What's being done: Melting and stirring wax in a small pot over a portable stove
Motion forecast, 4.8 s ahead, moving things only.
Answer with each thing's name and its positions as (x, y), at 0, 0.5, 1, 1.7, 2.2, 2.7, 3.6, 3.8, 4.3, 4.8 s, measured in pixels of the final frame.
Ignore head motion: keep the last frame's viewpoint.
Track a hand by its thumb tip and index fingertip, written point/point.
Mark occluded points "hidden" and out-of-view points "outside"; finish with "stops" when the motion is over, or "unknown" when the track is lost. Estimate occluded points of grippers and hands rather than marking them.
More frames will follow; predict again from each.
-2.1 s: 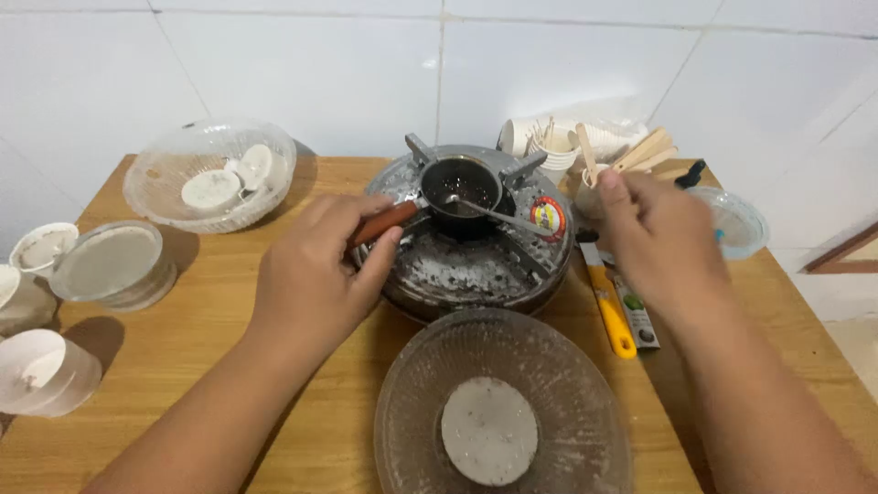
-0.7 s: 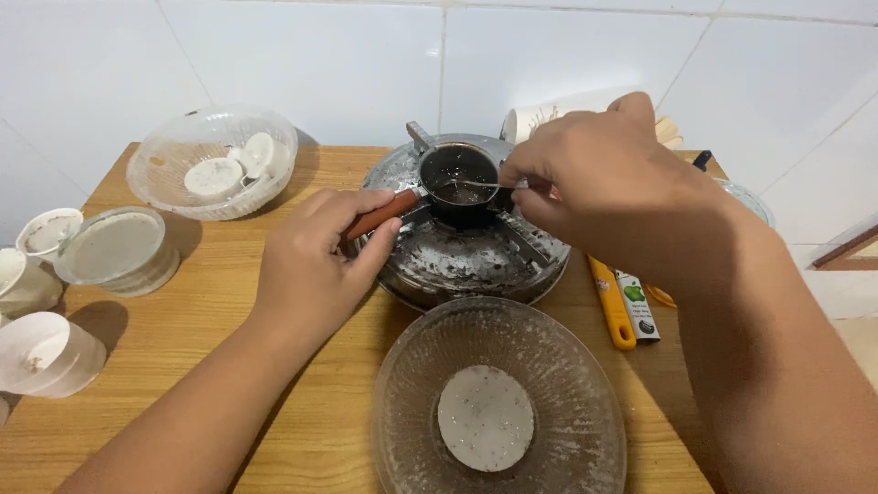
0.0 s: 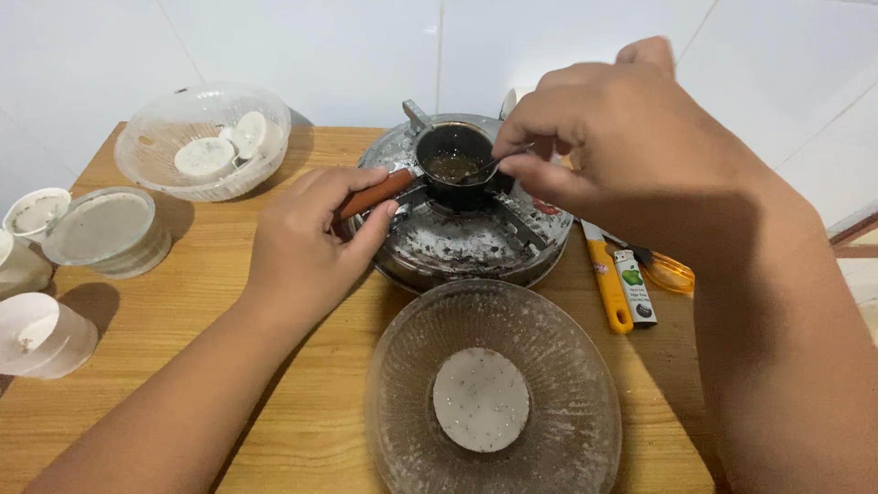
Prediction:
metal spoon: (497, 163) (498, 150) (493, 166) (503, 155) (482, 147) (476, 143) (475, 153) (481, 147) (495, 145) (493, 132)
right hand: (507, 172)/(518, 171) (535, 149)/(552, 153) (505, 172)/(530, 195) (530, 149)/(539, 169) (500, 141)/(514, 151) (504, 150)/(526, 169) (489, 146)/(497, 168) (502, 138)/(518, 169) (515, 139)/(522, 168) (518, 131)/(528, 140)

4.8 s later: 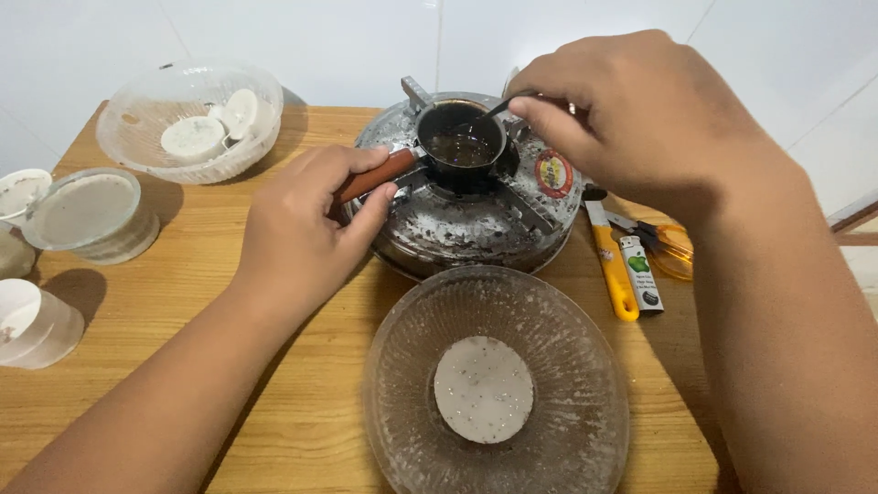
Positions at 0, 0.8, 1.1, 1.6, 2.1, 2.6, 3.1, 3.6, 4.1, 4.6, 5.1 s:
metal spoon: (498, 108) (482, 115) (510, 115) (474, 123) (509, 124) (503, 126) (511, 146) (523, 145) (511, 112) (519, 118) (506, 127)
right hand: (525, 108)/(534, 118) (506, 119)/(498, 121) (548, 100)/(570, 130) (500, 122)/(519, 148) (537, 108)/(552, 133) (535, 133)/(511, 133) (539, 153)/(523, 151) (540, 154)/(545, 165) (522, 110)/(523, 123) (545, 115)/(556, 142) (522, 126)/(515, 126)

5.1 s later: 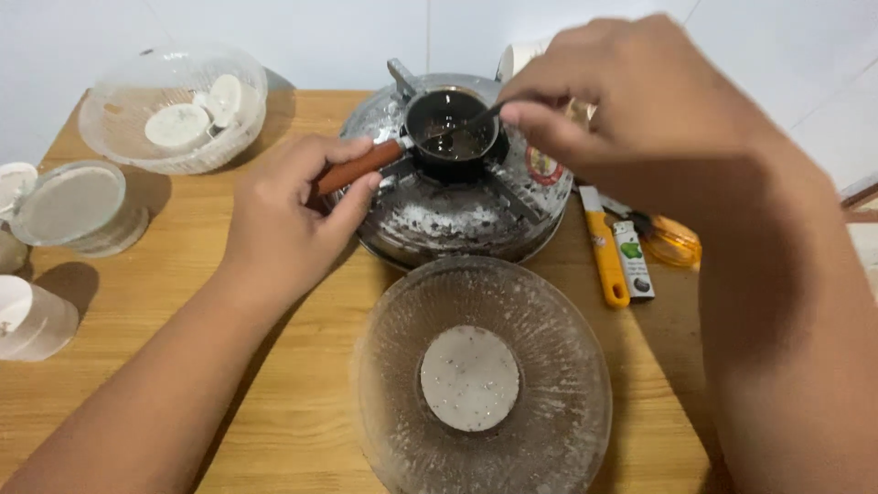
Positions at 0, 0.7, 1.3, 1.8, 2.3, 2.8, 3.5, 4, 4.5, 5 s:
metal spoon: (487, 114) (491, 125) (481, 133) (486, 131) (481, 135) (483, 135) (491, 127) (482, 130) (490, 134) (502, 126)
right hand: (502, 113)/(497, 112) (516, 137)/(537, 158) (502, 149)/(546, 161) (504, 146)/(558, 169) (494, 150)/(535, 167) (496, 152)/(540, 167) (505, 149)/(540, 172) (504, 143)/(545, 165) (520, 145)/(563, 163) (524, 132)/(568, 181)

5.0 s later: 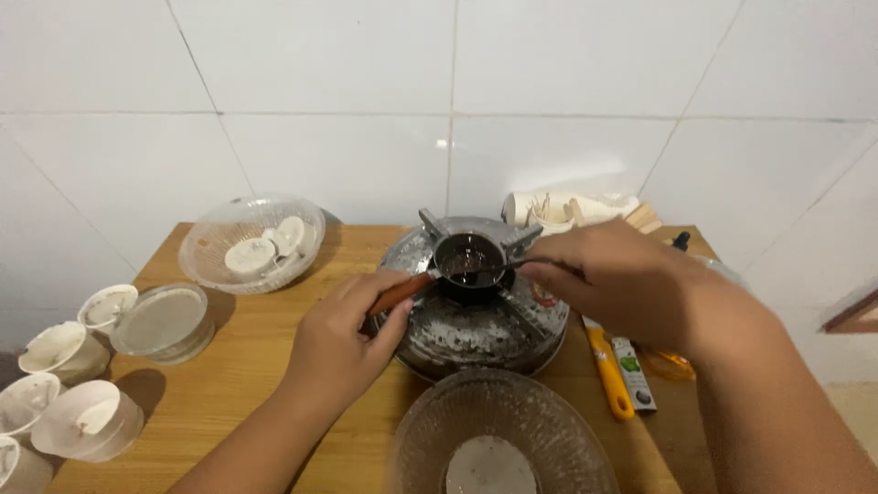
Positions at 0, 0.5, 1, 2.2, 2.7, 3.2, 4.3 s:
metal spoon: (508, 265) (509, 269) (498, 267) (491, 275) (500, 255) (512, 259) (483, 276)
right hand: (524, 270)/(560, 306) (519, 272)/(543, 306) (525, 261)/(535, 294) (511, 277)/(560, 299) (519, 261)/(536, 282) (541, 257)/(570, 284) (505, 276)/(493, 288)

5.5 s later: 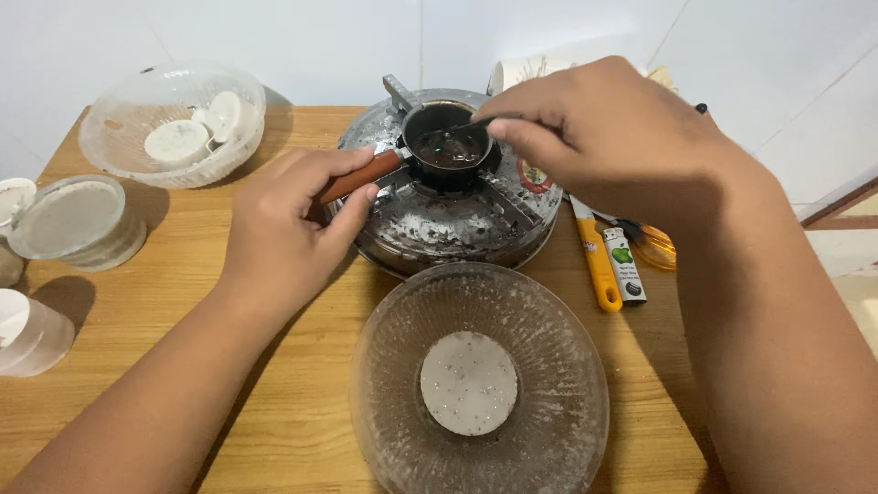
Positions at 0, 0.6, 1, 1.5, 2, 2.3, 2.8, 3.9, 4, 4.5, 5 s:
small black pot with wooden handle: (443, 143) (445, 143) (444, 143) (445, 143) (444, 142) (444, 141) (435, 122) (443, 142) stops
metal spoon: (472, 125) (495, 111) (494, 137) (472, 129) (505, 114) (476, 119) (499, 80) (511, 104) (512, 105) (503, 114) (491, 117)
left hand: (371, 187)/(368, 154) (371, 186)/(367, 153) (369, 189)/(368, 154) (366, 188)/(366, 154) (369, 188)/(365, 155) (366, 189)/(365, 151) (352, 171)/(352, 136) (370, 186)/(359, 146) (368, 187)/(356, 142) (365, 186)/(361, 149) (366, 188)/(365, 148)
right hand: (499, 125)/(494, 152) (528, 113)/(534, 137) (522, 130)/(524, 177) (495, 131)/(490, 164) (545, 106)/(550, 139) (504, 119)/(480, 131) (532, 76)/(510, 85) (520, 88)/(583, 136) (518, 91)/(574, 138) (538, 104)/(562, 146) (506, 107)/(497, 135)

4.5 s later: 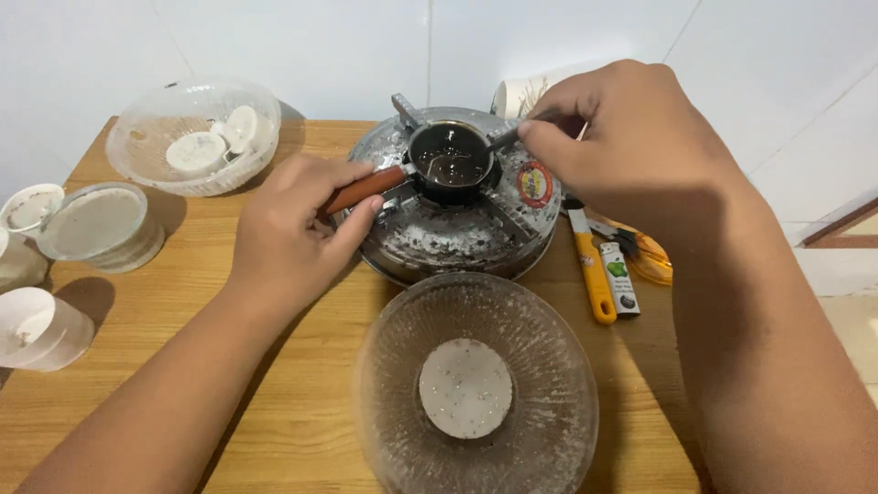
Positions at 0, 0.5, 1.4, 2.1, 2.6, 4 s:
metal spoon: (503, 137) (492, 139) (472, 143) (458, 161) (469, 165) (470, 156)
right hand: (535, 129)/(558, 167) (505, 132)/(498, 156) (498, 158)/(477, 118) (497, 169)/(470, 165) (508, 154)/(475, 161) (513, 157)/(483, 158)

